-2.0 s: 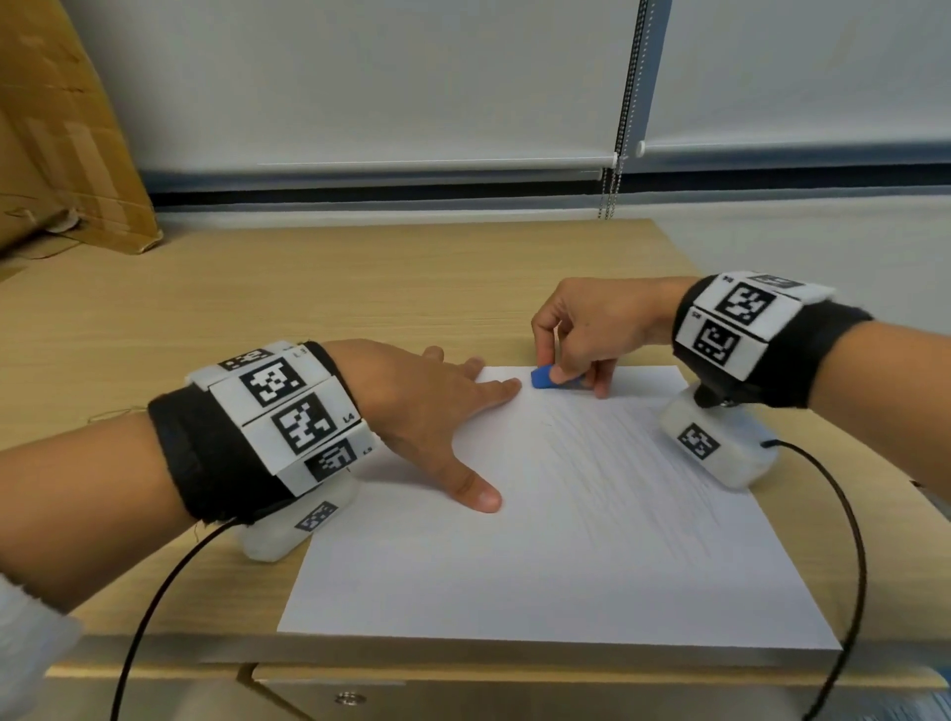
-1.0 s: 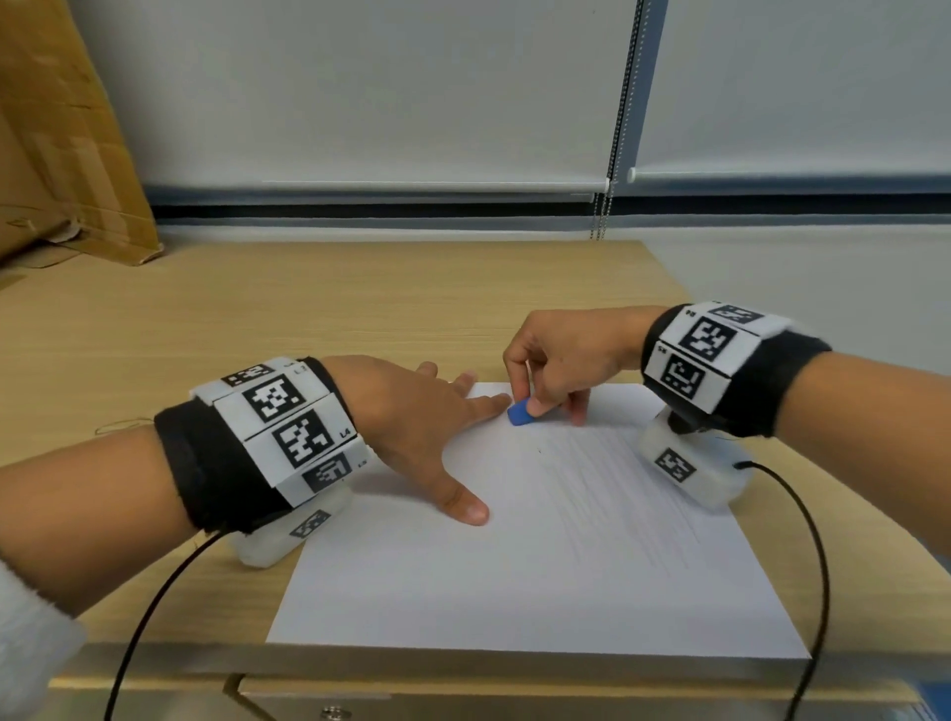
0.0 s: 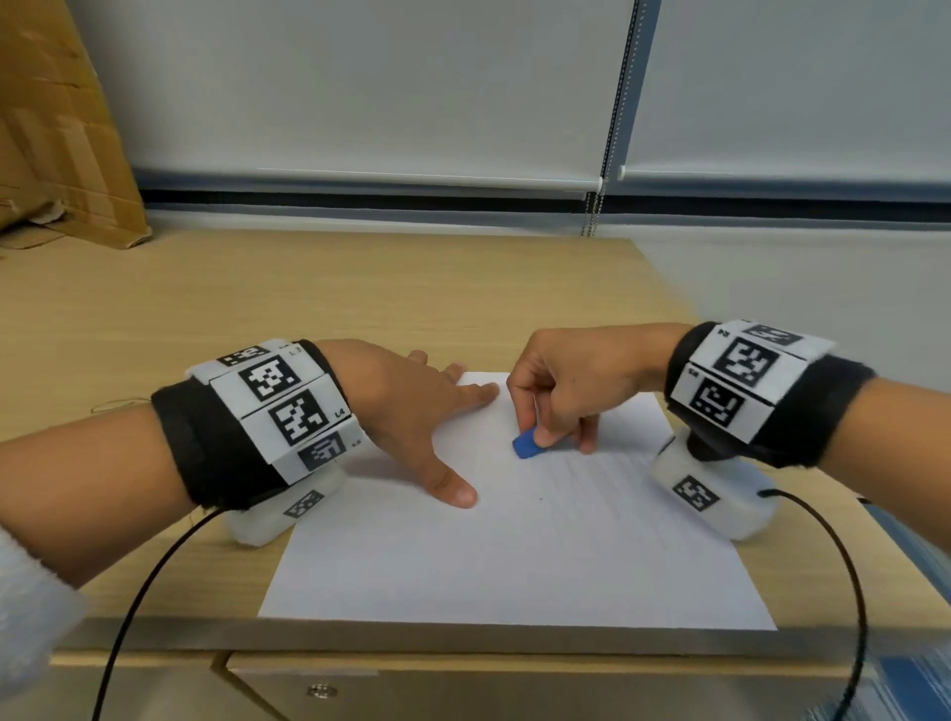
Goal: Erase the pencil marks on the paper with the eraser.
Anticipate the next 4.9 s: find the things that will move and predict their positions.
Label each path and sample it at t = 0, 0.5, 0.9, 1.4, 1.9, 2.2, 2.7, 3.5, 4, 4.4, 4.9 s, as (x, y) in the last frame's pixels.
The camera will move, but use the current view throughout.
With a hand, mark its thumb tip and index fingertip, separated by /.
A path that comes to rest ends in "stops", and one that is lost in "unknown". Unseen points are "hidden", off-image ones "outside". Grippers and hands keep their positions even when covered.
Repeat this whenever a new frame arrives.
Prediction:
blue eraser: (529, 443) (569, 524) (568, 515) (540, 432) (528, 393) (536, 393) (543, 405) (532, 413) (526, 425) (547, 436) (527, 491)
right hand: (541, 446)/(536, 442) (585, 510)/(572, 506) (587, 499)/(571, 498) (559, 428)/(550, 426) (537, 395)/(535, 392) (544, 392)/(542, 391) (556, 404)/(551, 402) (544, 409)/(541, 405) (533, 424)/(528, 421) (558, 434)/(554, 432) (534, 476)/(529, 476)

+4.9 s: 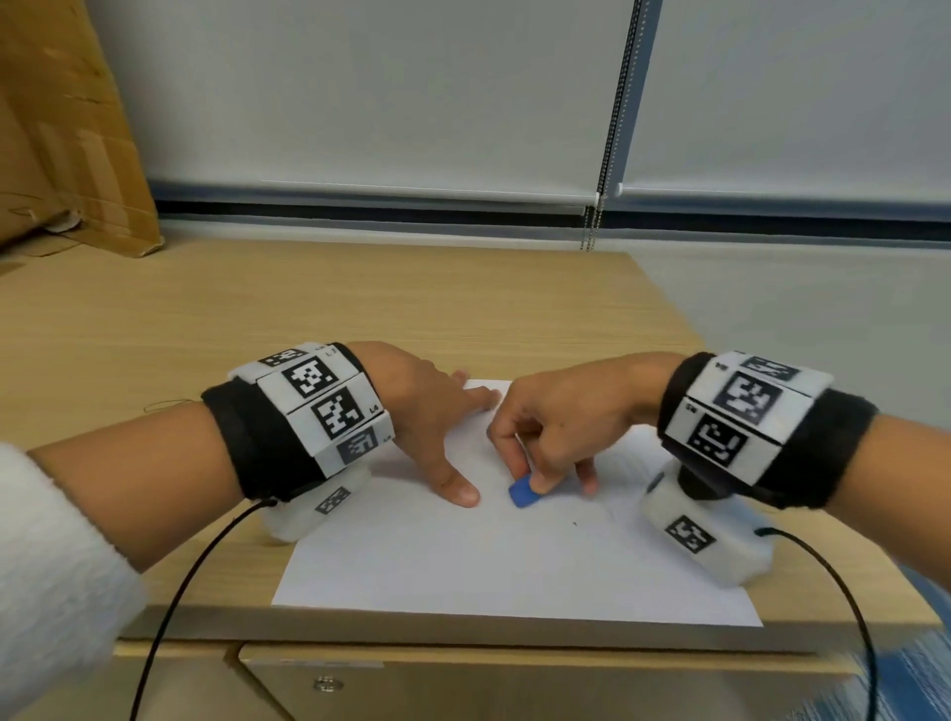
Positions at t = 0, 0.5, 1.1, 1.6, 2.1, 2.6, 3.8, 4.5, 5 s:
blue eraser: (526, 491) (523, 450) (562, 524) (557, 466) (565, 465) (650, 535) stops
left hand: (466, 506)/(493, 393) (466, 504)/(499, 393) (472, 502)/(514, 394) (472, 503)/(515, 393) (469, 506)/(514, 396) (459, 476)/(466, 397) (573, 488)/(548, 401) (599, 510)/(582, 426) (549, 548)/(565, 461)
right hand: (533, 477)/(528, 476) (523, 445)/(528, 444) (563, 517)/(558, 511) (562, 467)/(557, 462) (561, 464)/(563, 453) (639, 550)/(620, 526) (640, 546)/(623, 527) (645, 551)/(634, 541) (649, 551)/(623, 523)

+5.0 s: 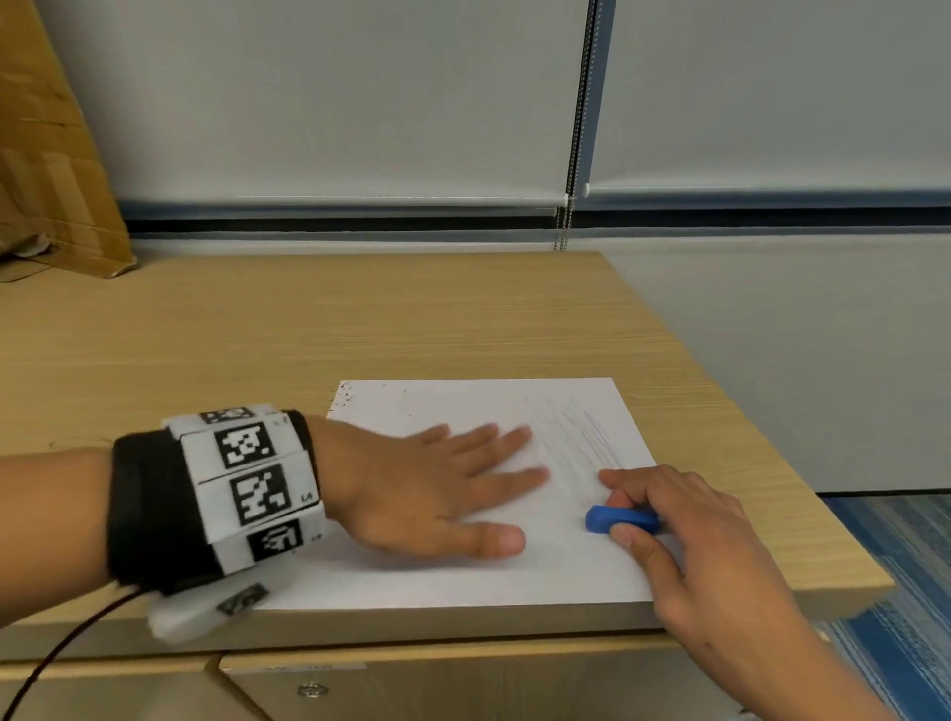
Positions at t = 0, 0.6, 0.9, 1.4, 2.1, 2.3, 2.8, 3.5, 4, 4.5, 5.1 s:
blue eraser: (620, 519) (620, 520) (617, 520) (612, 524) (513, 393) (513, 395) (515, 400) (527, 408) (532, 432) (532, 438) (535, 462)
left hand: (516, 538)/(535, 454) (449, 533)/(453, 442) (449, 440)/(437, 370) (496, 477)/(500, 374) stops
right hand: (615, 535)/(592, 511) (608, 529)/(594, 523) (607, 535)/(599, 532) (603, 534)/(597, 532) (513, 392)/(529, 395) (512, 393)/(531, 397) (512, 399)/(547, 401) (527, 406)/(565, 400) (528, 430)/(568, 424) (526, 440)/(574, 428) (530, 467)/(569, 464)

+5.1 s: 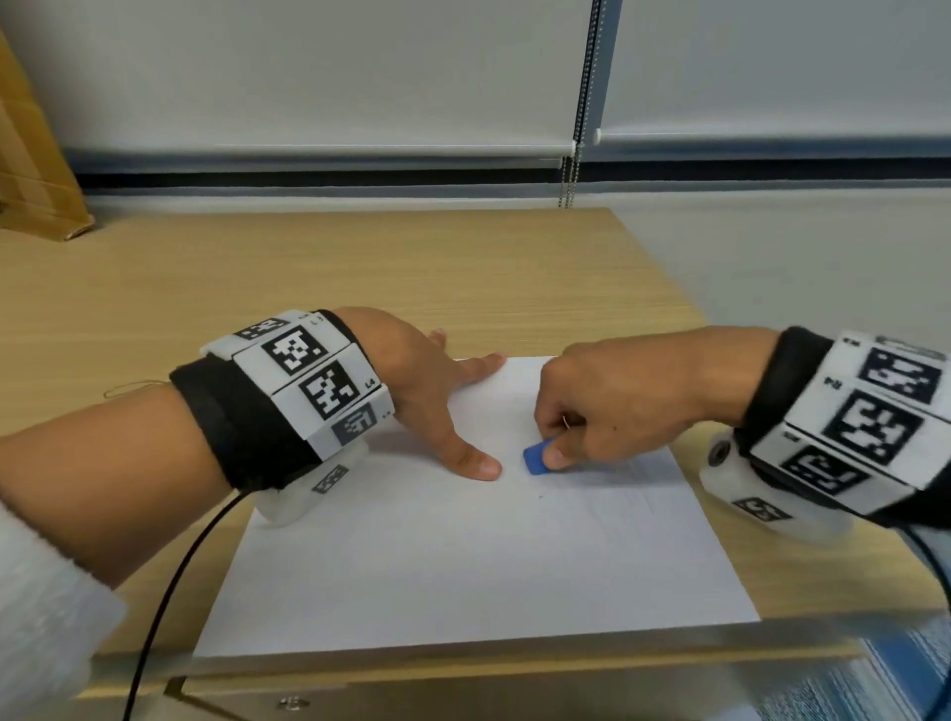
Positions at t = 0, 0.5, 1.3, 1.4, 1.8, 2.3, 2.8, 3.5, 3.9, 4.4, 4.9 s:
blue eraser: (539, 458) (576, 532) (532, 400) (557, 477) (572, 520) (561, 481) (550, 463) (538, 414) (540, 406) (546, 389) (558, 441)
right hand: (533, 464)/(579, 460) (573, 525)/(626, 510) (529, 404)/(575, 405) (557, 467)/(604, 453) (571, 513)/(628, 487) (565, 483)/(614, 469) (553, 465)/(603, 461) (537, 407)/(579, 408) (542, 408)/(584, 406) (555, 389)/(591, 386) (558, 435)/(601, 431)

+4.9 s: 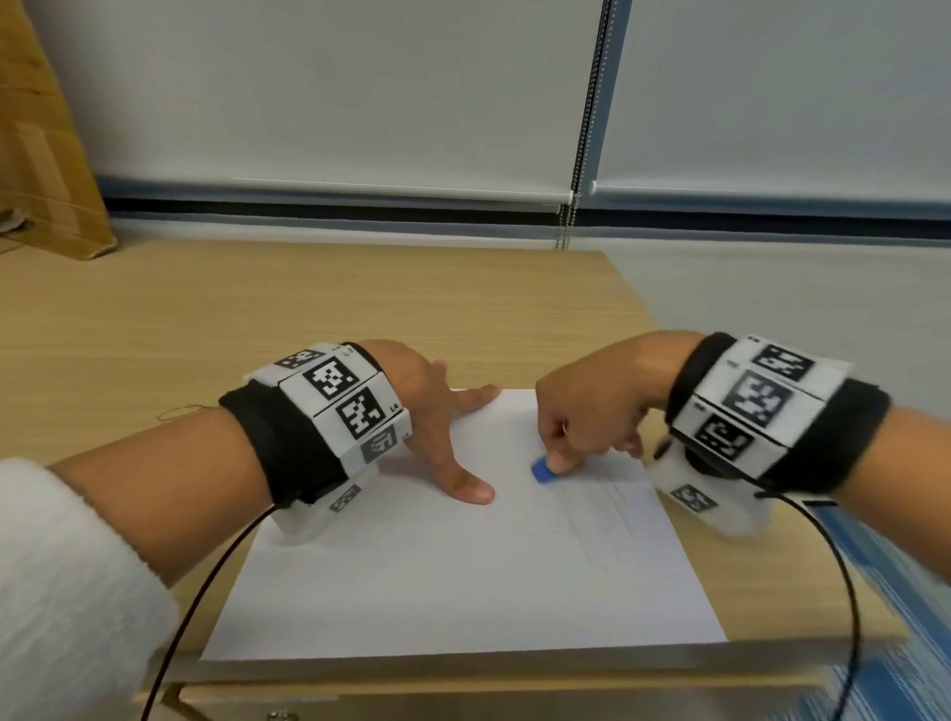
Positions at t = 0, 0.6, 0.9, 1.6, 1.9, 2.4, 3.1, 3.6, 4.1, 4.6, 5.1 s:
blue eraser: (545, 468) (564, 508) (553, 460) (561, 471) (562, 476) (559, 493) (570, 520) (576, 521) (531, 428) (515, 398) (535, 496)
left hand: (487, 503)/(495, 385) (484, 502)/(492, 386) (485, 503)/(492, 385) (524, 537)/(512, 432) (533, 554)/(539, 426) (534, 565)/(537, 419) (535, 566)/(547, 425) (535, 547)/(494, 394) (530, 552)/(500, 393) (533, 551)/(494, 390) (532, 552)/(498, 410)
right hand: (545, 463)/(585, 460) (566, 499)/(611, 488) (550, 451)/(592, 451) (562, 468)/(570, 467) (569, 470)/(591, 478) (553, 495)/(567, 492) (562, 516)/(573, 517) (569, 519)/(584, 514) (543, 429)/(545, 426) (522, 401)/(524, 399) (541, 488)/(538, 476)

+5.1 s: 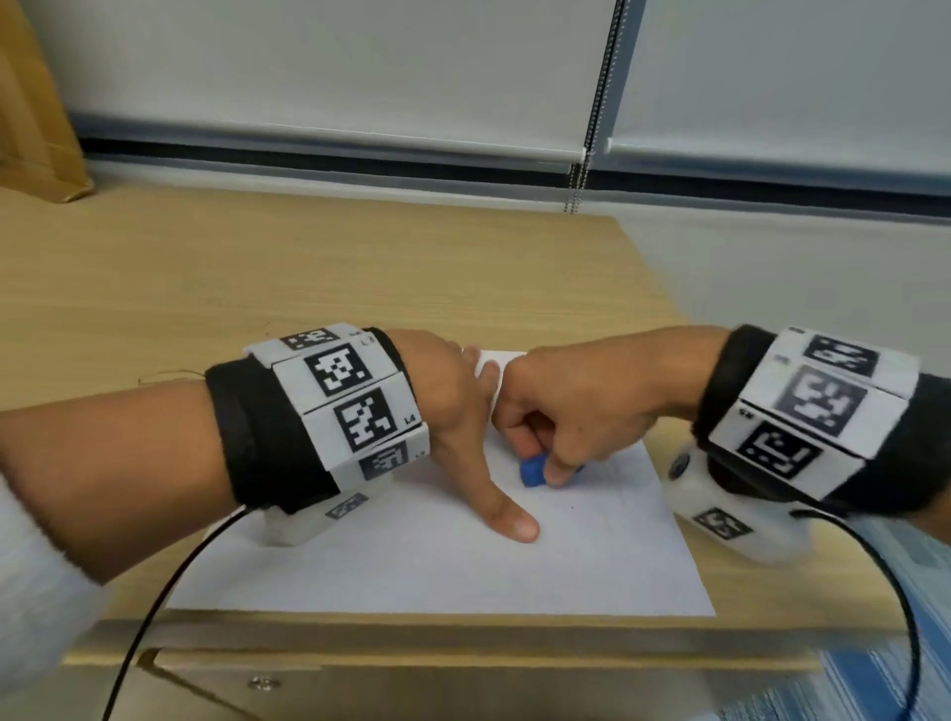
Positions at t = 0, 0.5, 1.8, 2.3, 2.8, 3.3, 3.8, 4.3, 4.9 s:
blue eraser: (536, 470) (546, 461) (650, 495) (670, 573) (676, 576) (677, 575) (669, 566) (675, 574) (665, 566)
left hand: (531, 529)/(500, 378) (529, 527)/(493, 357) (531, 528)/(492, 359) (523, 532)/(494, 378) (522, 577)/(473, 424) (544, 474)/(460, 373) (529, 434)/(465, 352) (623, 614)/(609, 462) (580, 571)/(560, 431)
right hand: (543, 462)/(540, 449) (554, 467)/(557, 459) (631, 503)/(632, 487) (647, 595)/(637, 574) (656, 600)/(648, 583) (646, 597)/(632, 562) (645, 595)/(653, 584) (646, 590)/(647, 557) (638, 584)/(645, 584)

